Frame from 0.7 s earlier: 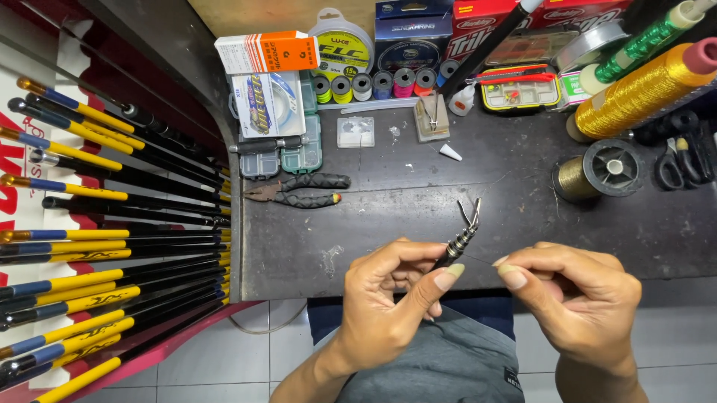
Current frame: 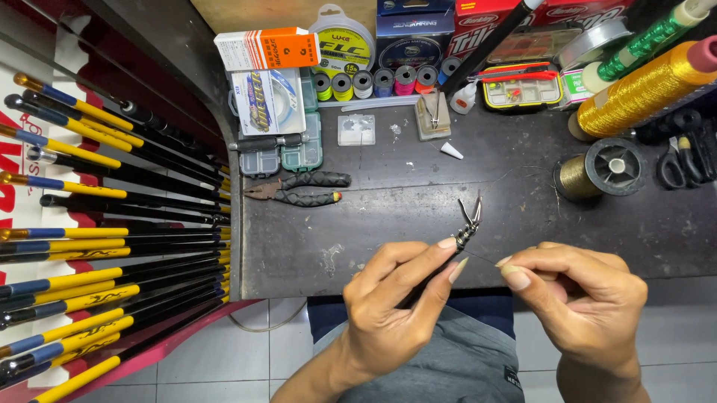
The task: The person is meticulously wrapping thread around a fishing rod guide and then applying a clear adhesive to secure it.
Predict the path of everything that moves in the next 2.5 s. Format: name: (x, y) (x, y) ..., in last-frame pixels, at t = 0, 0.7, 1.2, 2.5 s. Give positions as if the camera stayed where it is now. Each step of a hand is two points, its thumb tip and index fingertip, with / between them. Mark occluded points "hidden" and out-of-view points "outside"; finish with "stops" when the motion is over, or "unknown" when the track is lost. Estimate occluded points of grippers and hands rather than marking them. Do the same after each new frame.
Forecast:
black telescopic fishing rod with metal guides: (451, 252) (457, 259) (455, 266) (468, 264)
left hand: (454, 265)/(446, 245) (456, 279)/(453, 249) (468, 284)/(456, 243) (463, 280)/(468, 250)

